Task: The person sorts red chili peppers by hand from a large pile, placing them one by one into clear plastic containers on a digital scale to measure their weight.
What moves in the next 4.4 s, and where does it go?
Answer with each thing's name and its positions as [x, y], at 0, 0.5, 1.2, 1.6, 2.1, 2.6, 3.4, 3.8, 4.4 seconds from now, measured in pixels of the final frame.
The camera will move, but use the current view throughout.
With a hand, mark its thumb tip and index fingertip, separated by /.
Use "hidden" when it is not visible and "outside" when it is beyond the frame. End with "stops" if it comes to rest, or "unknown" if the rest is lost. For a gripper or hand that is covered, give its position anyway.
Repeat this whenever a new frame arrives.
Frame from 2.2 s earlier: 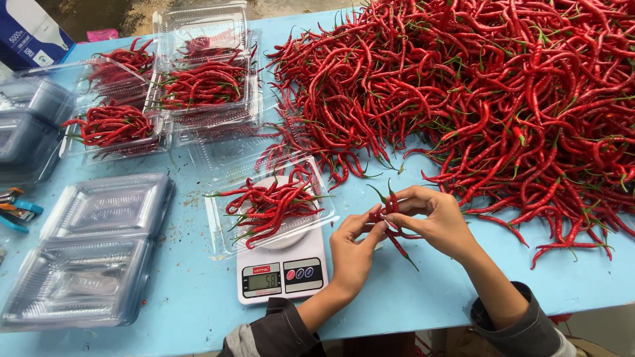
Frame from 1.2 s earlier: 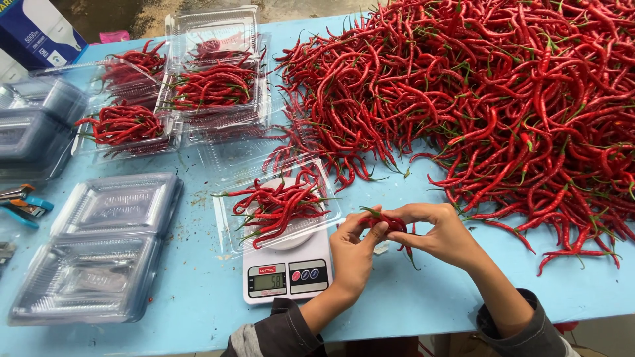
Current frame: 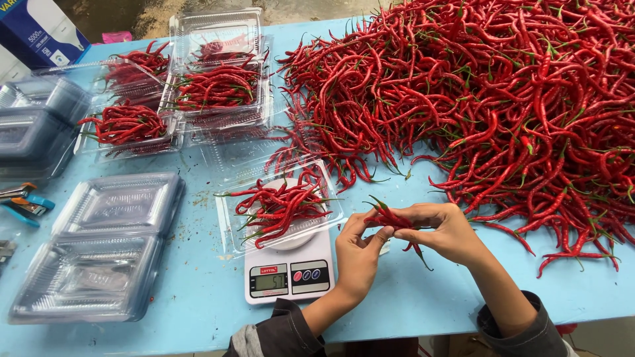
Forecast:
small bunch of red chili peppers: [395, 220] [398, 208] [349, 204] [289, 202] [273, 204] [280, 202] [282, 202] [285, 203] [288, 197]
left hand: [390, 226]/[385, 208] [392, 235]/[381, 231] [330, 218]/[334, 200] [276, 216]/[275, 204] [261, 212]/[262, 202] [275, 216]/[273, 204] [260, 204]/[271, 200] [268, 208]/[274, 204] [293, 215]/[286, 216]
right hand: [397, 235]/[388, 211] [399, 222]/[396, 196] [342, 219]/[338, 196] [291, 216]/[286, 197] [293, 213]/[285, 198] [297, 210]/[301, 211] [306, 218]/[311, 214] [306, 225]/[311, 219] [305, 219]/[311, 215]

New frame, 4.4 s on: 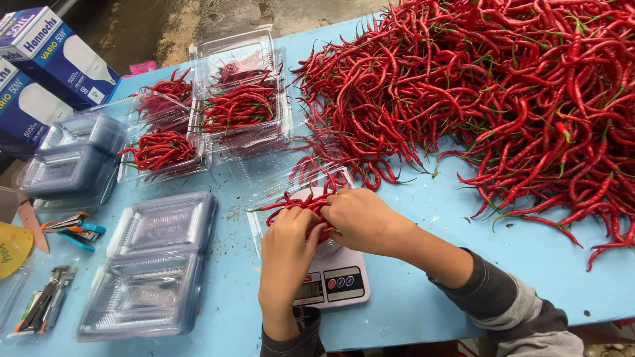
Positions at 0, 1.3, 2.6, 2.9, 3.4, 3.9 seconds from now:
small bunch of red chili peppers: hidden hidden [440, 107] [437, 114] [432, 133] [414, 162]
left hand: [320, 226]/[314, 228] [429, 100]/[433, 90] [413, 111]/[422, 109] [413, 118]/[417, 116] [420, 136]/[418, 132] [398, 168]/[400, 162]
right hand: [332, 228]/[338, 223] [447, 112]/[446, 88] [450, 116]/[447, 102] [449, 121]/[443, 107] [446, 137]/[438, 119] [421, 172]/[415, 151]

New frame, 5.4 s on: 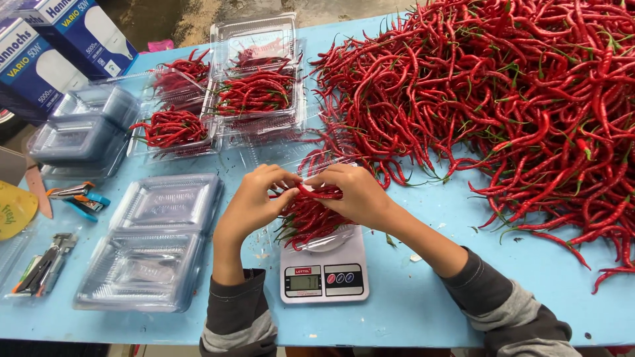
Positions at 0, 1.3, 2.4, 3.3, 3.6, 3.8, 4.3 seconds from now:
small bunch of red chili peppers: [309, 191] [310, 185] [315, 196] [313, 198] [317, 200] [319, 200] [316, 196]
left hand: [297, 192]/[301, 184] [295, 179]/[296, 180] [318, 206]/[315, 192] [315, 205]/[310, 195] [316, 208]/[312, 200] stops
right hand: [316, 198]/[310, 184] [335, 175]/[334, 173] [328, 202]/[328, 191] [328, 204]/[329, 195] stops

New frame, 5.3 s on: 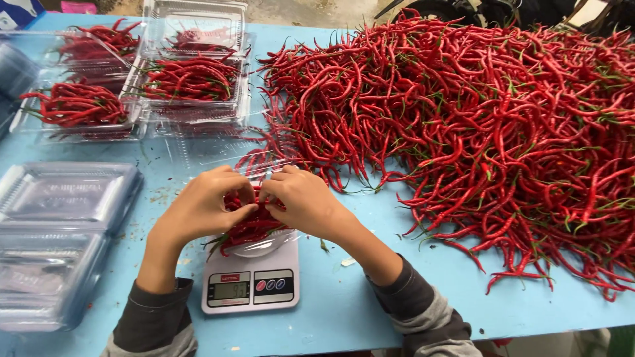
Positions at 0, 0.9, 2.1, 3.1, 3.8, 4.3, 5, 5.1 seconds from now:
left hand: [253, 212]/[247, 206] [298, 173]/[292, 167] [330, 155]/[334, 150] [341, 147]/[345, 140] [325, 154]/[325, 153] [328, 156]/[323, 152] [339, 179]/[335, 158] [338, 174]/[335, 156]
right hand: [270, 209]/[270, 198] [352, 166]/[347, 157] [342, 162]/[351, 142] [339, 160]/[348, 146] [333, 169]/[341, 155] [341, 171]/[338, 151] [353, 171]/[346, 148] [352, 169]/[345, 145]

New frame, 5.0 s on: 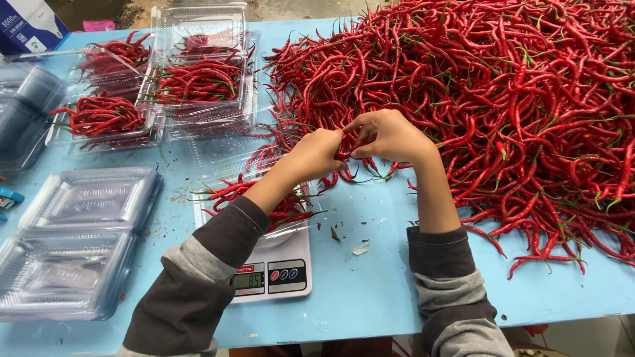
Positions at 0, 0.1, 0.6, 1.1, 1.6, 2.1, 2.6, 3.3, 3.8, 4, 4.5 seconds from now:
small bunch of red chili peppers: [347, 144] [348, 143] [335, 137] [287, 165] [246, 181] [235, 184] [235, 185] [233, 192] [225, 192] stops
left hand: [343, 168]/[338, 147] [342, 162]/[338, 145] [327, 162]/[322, 141] [271, 190]/[266, 166] [237, 200]/[234, 180] [235, 190]/[235, 185] [233, 198]/[235, 186] [234, 184]/[234, 185] [231, 183]/[231, 185] [226, 184]/[227, 187] [233, 183]/[230, 179]
right hand: [354, 158]/[346, 135] [352, 156]/[345, 133] [339, 150]/[330, 122] [284, 178]/[273, 148] [262, 194]/[246, 146] [256, 201]/[244, 165] [260, 190]/[246, 159] [242, 221]/[221, 214] [243, 213]/[226, 206] [253, 193]/[247, 181] [254, 194]/[256, 190]

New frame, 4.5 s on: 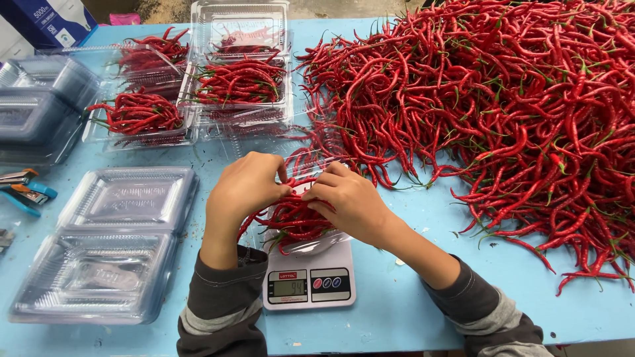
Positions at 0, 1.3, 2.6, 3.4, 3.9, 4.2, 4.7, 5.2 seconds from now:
small bunch of red chili peppers: [280, 201] [283, 189] [284, 193] [285, 194] [287, 193] [287, 194] hidden hidden
left hand: [285, 191]/[281, 186] [271, 194]/[277, 188] [278, 200]/[281, 191] [284, 201]/[283, 190] [284, 193]/[283, 193] [283, 192]/[282, 191] [287, 173]/[285, 177] [306, 165]/[304, 167]
right hand: [309, 203]/[311, 199] [328, 187]/[329, 181] [313, 191]/[300, 185] [319, 192]/[300, 185] [320, 193]/[308, 188] [319, 191]/[307, 186] [319, 190]/[306, 184] [330, 184]/[330, 179]

